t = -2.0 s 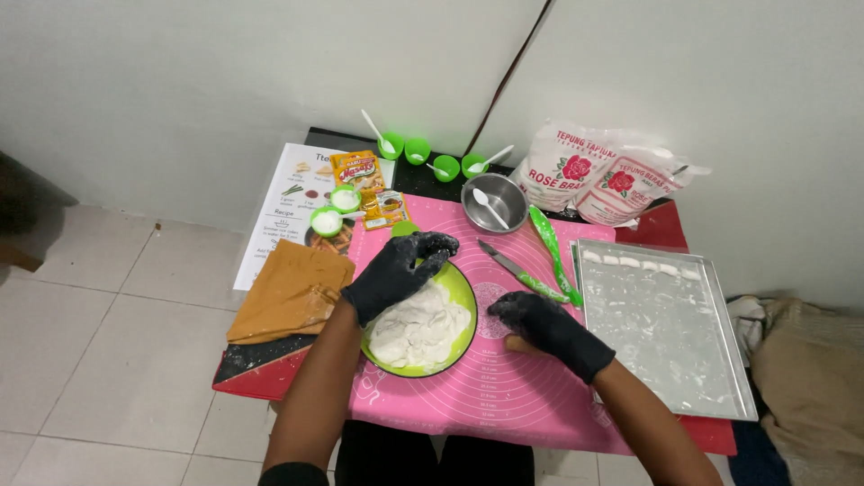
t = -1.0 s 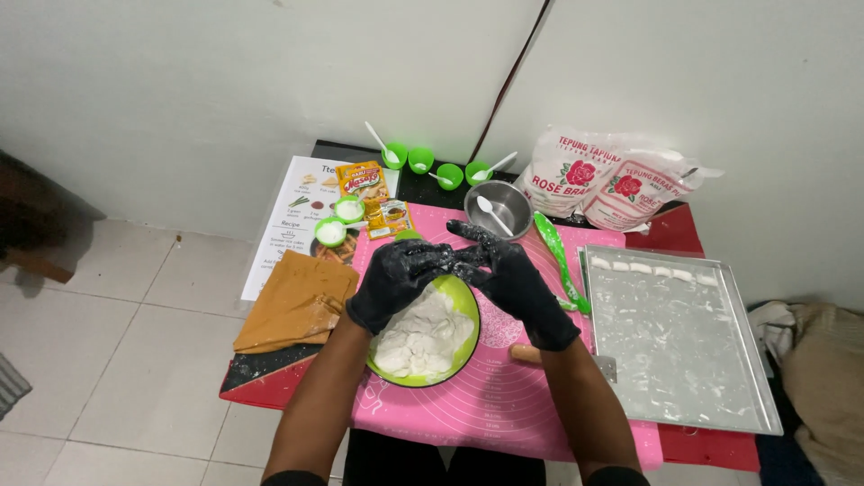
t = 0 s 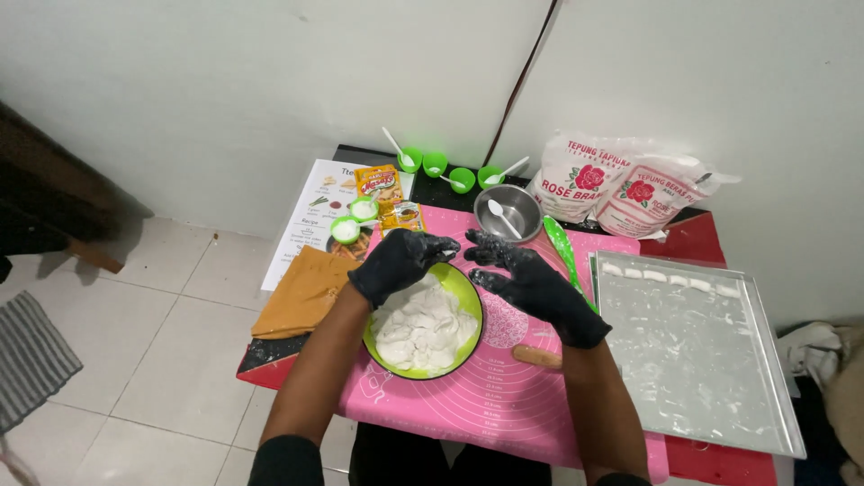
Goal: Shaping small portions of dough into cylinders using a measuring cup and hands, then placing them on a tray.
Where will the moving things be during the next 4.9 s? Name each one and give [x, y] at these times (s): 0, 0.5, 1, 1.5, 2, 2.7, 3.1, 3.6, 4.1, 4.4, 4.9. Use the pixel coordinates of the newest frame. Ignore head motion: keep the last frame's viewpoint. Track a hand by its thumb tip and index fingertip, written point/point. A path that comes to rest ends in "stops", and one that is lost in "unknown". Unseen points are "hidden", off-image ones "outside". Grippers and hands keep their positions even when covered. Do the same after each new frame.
left hand: [449, 255]/[456, 244] [442, 262]/[436, 255] [450, 257]/[440, 257] [448, 262]/[448, 243] [460, 273]/[466, 236] [466, 270]/[468, 232] [458, 267]/[462, 233] [459, 268]/[463, 233] [459, 280]/[449, 261] [461, 342]/[466, 313] [465, 334]/[469, 312]
right hand: [473, 272]/[468, 235] [471, 303]/[469, 292] [484, 294]/[475, 281] [472, 292]/[465, 279] [446, 334]/[439, 297] [438, 336]/[440, 295] [455, 333]/[451, 307] [457, 324]/[455, 312] [454, 316]/[449, 306] [496, 299]/[490, 289] [499, 303]/[490, 289]

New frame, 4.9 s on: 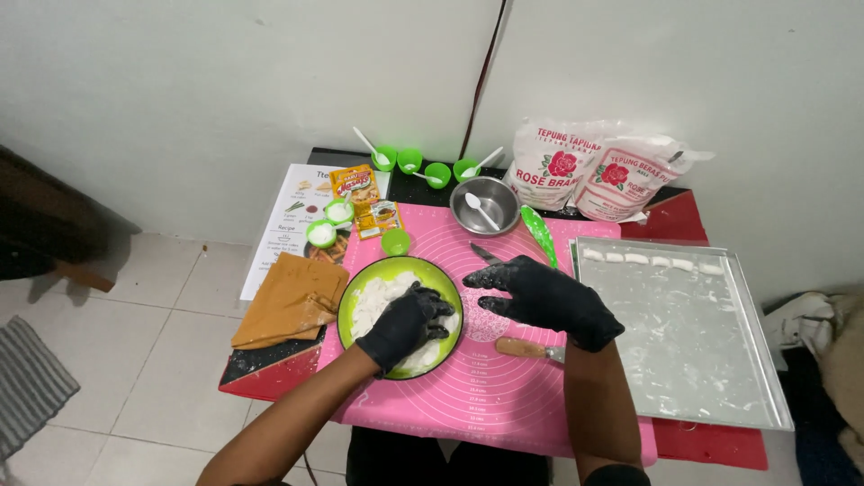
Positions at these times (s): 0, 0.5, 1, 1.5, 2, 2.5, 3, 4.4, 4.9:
left hand: [449, 334]/[452, 312] [448, 329]/[448, 311] [446, 336]/[452, 312] [442, 346]/[452, 313] [446, 348]/[452, 321] [445, 328]/[446, 317] [433, 343]/[445, 312] [437, 335]/[433, 318] [438, 334]/[432, 321]

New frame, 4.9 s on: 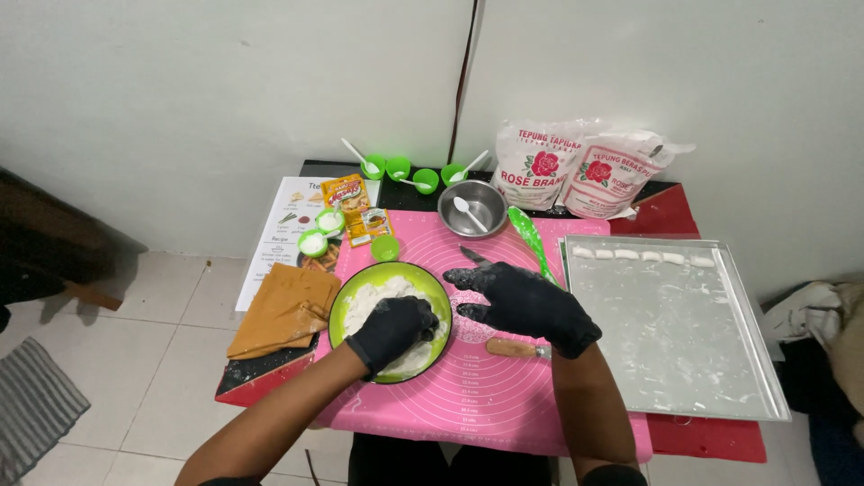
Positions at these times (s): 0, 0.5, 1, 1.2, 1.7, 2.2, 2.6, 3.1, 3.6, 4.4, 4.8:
small piece of white dough: hidden hidden hidden hidden [396, 308] [389, 293] [393, 269] [402, 193] [366, 191] [404, 209] [410, 215]
left hand: [430, 337]/[425, 324] [420, 322]/[427, 313] [394, 332]/[410, 314] [393, 329]/[403, 312] [404, 325]/[400, 308] [400, 306]/[400, 293] [404, 279]/[413, 264] [419, 188]/[429, 176] [347, 169]/[377, 198] [403, 189]/[414, 183] [400, 190]/[423, 179]
right hand: [453, 308]/[443, 280] [454, 309]/[441, 279] [451, 308]/[443, 279] [451, 308]/[444, 281] [453, 310]/[447, 283] [454, 308]/[449, 281] [446, 295]/[436, 265] [449, 254]/[450, 228] [443, 258]/[447, 232] [438, 274]/[435, 252] [439, 273]/[437, 250]

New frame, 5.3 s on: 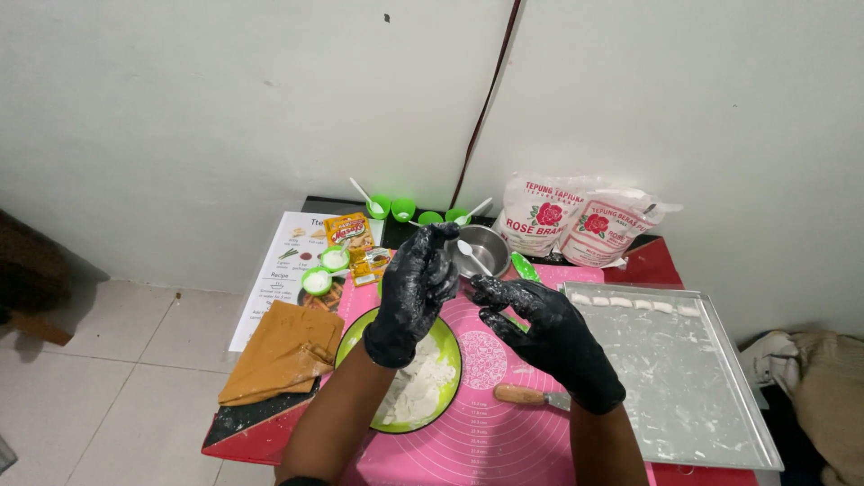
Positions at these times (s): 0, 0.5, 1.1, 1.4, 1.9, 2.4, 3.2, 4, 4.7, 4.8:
small piece of white dough: [445, 267] [452, 275] [464, 269] [470, 267] [461, 279] [484, 283] hidden [438, 243] [423, 262] [423, 259]
left hand: [435, 234]/[461, 226] [462, 253]/[466, 216] [442, 241]/[458, 241] [458, 245]/[464, 215] [448, 242]/[479, 219] [452, 251]/[479, 235] [486, 304]/[491, 286] [433, 236]/[447, 229] [406, 227]/[417, 262] [417, 227]/[426, 257]
right hand: [478, 312]/[475, 293] [482, 301]/[485, 283] [489, 295]/[491, 277] [496, 292]/[501, 270] [470, 301]/[491, 270] [479, 286]/[480, 270] [492, 281]/[496, 265] [511, 275]/[512, 253] [514, 278]/[517, 251] [508, 285]/[512, 255]

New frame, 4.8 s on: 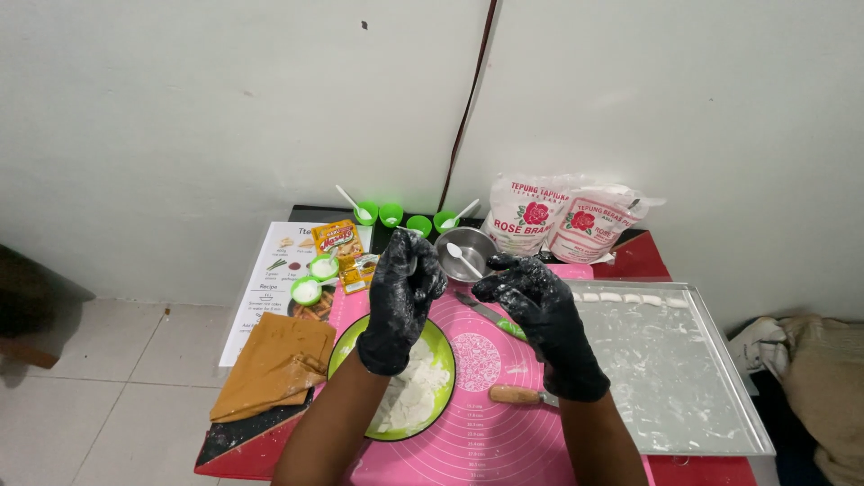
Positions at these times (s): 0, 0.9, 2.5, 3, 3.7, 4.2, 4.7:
small piece of white dough: [412, 266] [422, 276] hidden [462, 305] hidden hidden hidden
left hand: [404, 235]/[414, 264] [422, 248]/[449, 224] [428, 245]/[456, 233] [465, 262]/[487, 255] [462, 340]/[429, 285] [447, 319]/[439, 296] [446, 294]/[459, 263]
right hand: [498, 289]/[500, 259] [478, 300]/[486, 275] [486, 293]/[492, 274] [488, 311]/[492, 266] [508, 306]/[508, 265] [457, 291]/[460, 257] [495, 309]/[501, 281]

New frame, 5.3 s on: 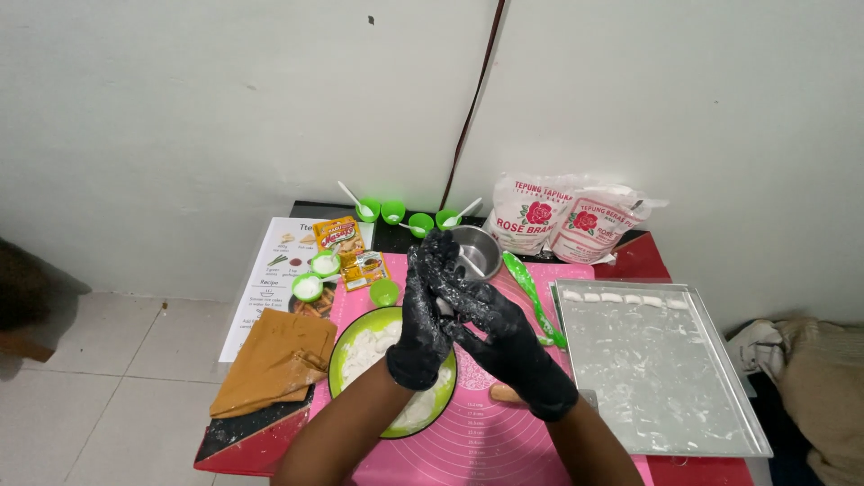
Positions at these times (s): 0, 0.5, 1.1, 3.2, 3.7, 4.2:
small piece of white dough: [444, 306] [480, 286] hidden hidden hidden [467, 318]
left hand: [427, 251]/[442, 231] [437, 250]/[453, 225] [491, 325]/[497, 305] [453, 332]/[440, 269] [452, 267]/[493, 258] [440, 256]/[488, 254]
right hand: [442, 324]/[445, 297] [470, 281]/[470, 256] [497, 309]/[490, 263] [529, 320]/[548, 284] [463, 294]/[461, 244] [447, 333]/[448, 270]

